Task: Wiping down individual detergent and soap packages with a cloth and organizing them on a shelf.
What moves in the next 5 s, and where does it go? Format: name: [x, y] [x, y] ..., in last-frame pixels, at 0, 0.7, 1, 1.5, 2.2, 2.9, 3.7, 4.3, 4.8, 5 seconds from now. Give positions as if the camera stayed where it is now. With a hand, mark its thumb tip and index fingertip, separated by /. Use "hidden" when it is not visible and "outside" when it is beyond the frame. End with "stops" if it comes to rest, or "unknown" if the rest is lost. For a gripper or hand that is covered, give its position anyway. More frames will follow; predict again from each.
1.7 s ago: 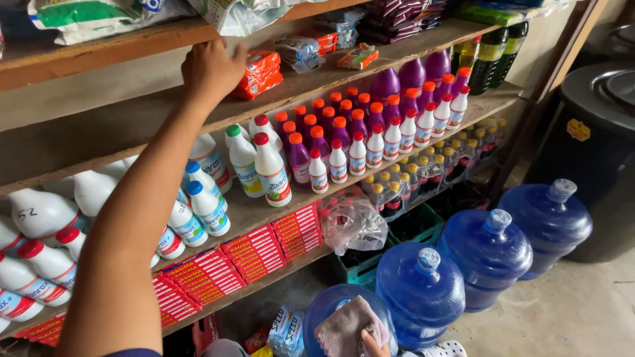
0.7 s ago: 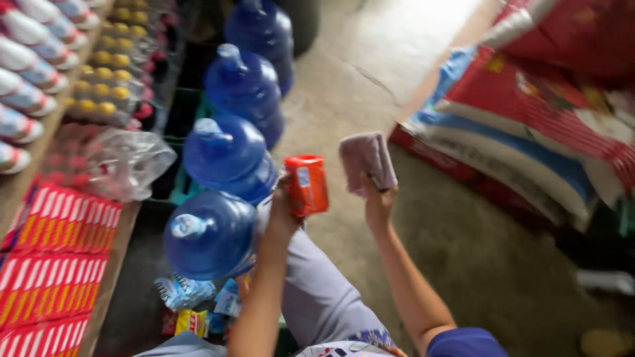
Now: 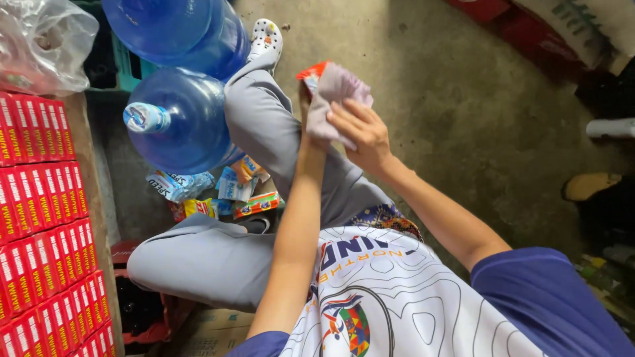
pale pink cloth: [337, 102] [335, 112] [333, 116] [333, 118] [300, 94] [367, 62] [363, 74] [393, 67] [376, 68] [379, 66]
bundle of orange Tide bars: [314, 77] [321, 86] [329, 86] [332, 88] [342, 96] [352, 104] [355, 122] [345, 105] [351, 114] [352, 113]
left hand: [315, 88]/[337, 79] [295, 88]/[329, 80] [301, 92]/[331, 86] [306, 87]/[342, 83] [294, 103]/[309, 87] [327, 90]/[359, 90] [347, 107]/[357, 100] [357, 103]/[334, 77] [344, 101]/[353, 90] [343, 100]/[354, 91]
right hand: [343, 134]/[331, 114] [324, 146]/[330, 107] [326, 153]/[331, 109] [329, 147]/[330, 112] [307, 120]/[294, 87] [363, 61]/[355, 49] [355, 79]/[355, 66] [401, 58]/[397, 56] [373, 71]/[369, 53] [383, 63]/[376, 52]

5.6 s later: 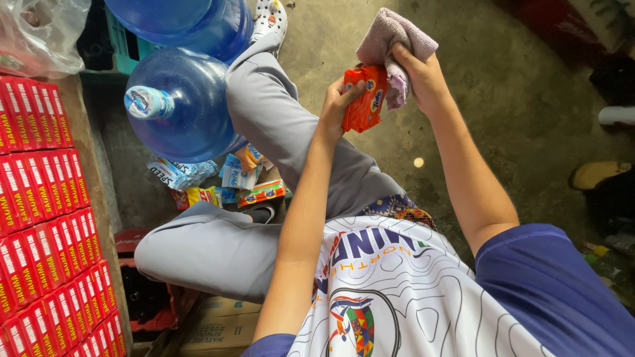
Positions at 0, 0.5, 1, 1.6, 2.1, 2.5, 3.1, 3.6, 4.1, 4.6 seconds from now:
pale pink cloth: [394, 49] [392, 50] [391, 52] [389, 58] [394, 54] [391, 51] [390, 62] [392, 61] [391, 60] [387, 55]
bundle of orange Tide bars: [364, 98] [363, 99] [363, 100] [363, 103] [368, 104] [364, 108] stops
right hand: [398, 45]/[392, 32] [393, 49]/[388, 38] [389, 52]/[385, 41] [386, 59]/[384, 46] [386, 63]/[388, 41] [386, 60]/[392, 44] [384, 68]/[394, 53] [385, 68]/[394, 52] [384, 67]/[394, 52] [379, 63]/[387, 46]

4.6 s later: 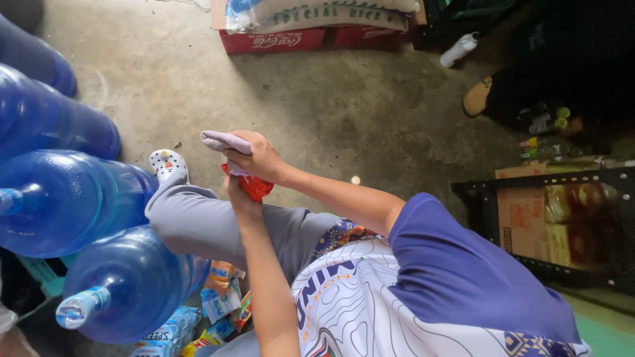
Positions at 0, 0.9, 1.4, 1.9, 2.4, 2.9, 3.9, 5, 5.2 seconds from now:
pale pink cloth: [226, 144] [231, 121] [218, 153] [211, 164] [206, 169] [221, 185] [240, 112] [241, 149] [243, 151]
bundle of orange Tide bars: [252, 185] [233, 180] [223, 175] [238, 191] [222, 181] [207, 172] [212, 174] [237, 171] [236, 168]
left hand: [232, 166]/[239, 154] [207, 181]/[223, 162] [221, 178]/[225, 166] [212, 180]/[219, 163] [210, 182]/[218, 161] [196, 182]/[219, 154] [196, 181]/[198, 170] [211, 168]/[210, 162] [210, 167]/[212, 162]
right hand: [225, 153]/[223, 138] [232, 103]/[221, 109] [219, 175]/[200, 142] [232, 186]/[200, 160] [223, 189]/[191, 170] [238, 202]/[209, 189] [242, 90]/[232, 94] [237, 158]/[231, 162] [235, 160]/[232, 155]

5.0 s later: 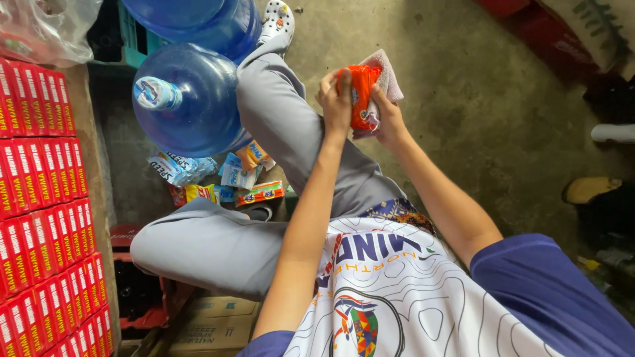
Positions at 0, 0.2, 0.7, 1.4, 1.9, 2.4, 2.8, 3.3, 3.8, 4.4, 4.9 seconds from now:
pale pink cloth: [385, 81] [384, 84] [397, 68] [407, 100] [398, 87] [314, 72] [249, 152] [255, 157] [256, 164] [247, 176] [231, 165]
bundle of orange Tide bars: [362, 97] [363, 94] [367, 103] [349, 93] [374, 84] [294, 115] [239, 180] [169, 232] [165, 212] [167, 206] [182, 229]
left hand: [346, 75]/[344, 69] [345, 73]/[344, 70] [352, 75]/[365, 68] [315, 76]/[342, 70] [365, 99]/[347, 81] [269, 128]/[272, 104] [229, 182]/[204, 180] [172, 222]/[151, 224] [170, 211]/[141, 208] [172, 207]/[147, 206] [141, 212]/[137, 209]
right hand: [377, 87]/[363, 85] [373, 86]/[369, 79] [388, 64]/[383, 61] [405, 107]/[395, 100] [384, 94]/[387, 72] [323, 90]/[309, 79] [246, 155]/[234, 153] [248, 132]/[233, 129] [249, 147]/[242, 139] [246, 157]/[239, 151] [245, 115]/[223, 150]

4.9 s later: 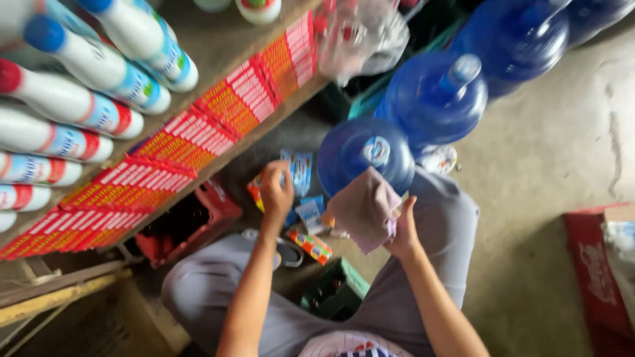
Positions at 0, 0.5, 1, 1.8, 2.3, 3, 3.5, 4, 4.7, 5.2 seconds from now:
pale pink cloth: [365, 208] [368, 234] [354, 230] [354, 231] [353, 222] [351, 210] [361, 204] [377, 186] [372, 192] [343, 198]
bundle of blue wrapped soap bars: hidden hidden hidden hidden outside outside hidden hidden [325, 168] [322, 180]
left hand: [287, 170]/[287, 166] [372, 216]/[374, 195] [331, 211]/[326, 200] [312, 147]/[309, 138] outside outside unknown
right hand: [415, 198]/[369, 195] [379, 216]/[355, 210] [368, 216]/[355, 209] [373, 220]/[357, 215] unknown

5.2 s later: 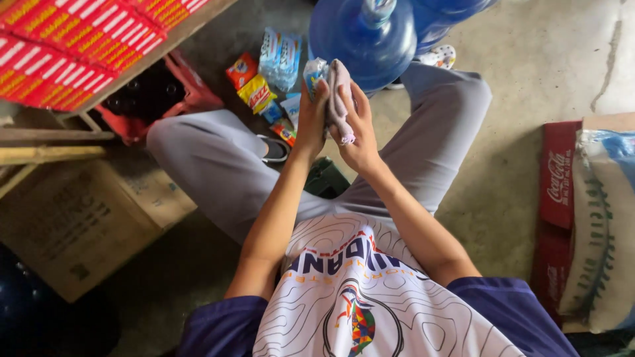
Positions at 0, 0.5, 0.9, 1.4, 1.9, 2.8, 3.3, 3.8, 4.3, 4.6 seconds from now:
pale pink cloth: [340, 101] [334, 105] [347, 82] [372, 72] [345, 98] [352, 85] [360, 89] [344, 84] [334, 114] [340, 84]
bundle of blue wrapped soap bars: [316, 81] [321, 70] [325, 86] [336, 93] [324, 106] [333, 104] [322, 107] [329, 128] [319, 95] [325, 123]
left hand: [319, 82]/[322, 68] [299, 75]/[339, 72] [303, 74]/[334, 67] [319, 81]/[319, 70] [317, 90]/[337, 84] [352, 108]/[335, 89] [327, 98]/[327, 95] [311, 105]/[335, 96] [311, 97]/[332, 94] [312, 99]/[326, 92]
right hand: [329, 125]/[342, 86] [323, 134]/[319, 108] [333, 102]/[350, 65] [366, 77]/[369, 64] [347, 115]/[343, 91] [349, 95]/[341, 90] [351, 98]/[369, 68] [328, 120]/[330, 78] [333, 150]/[323, 117] [335, 105]/[336, 79]

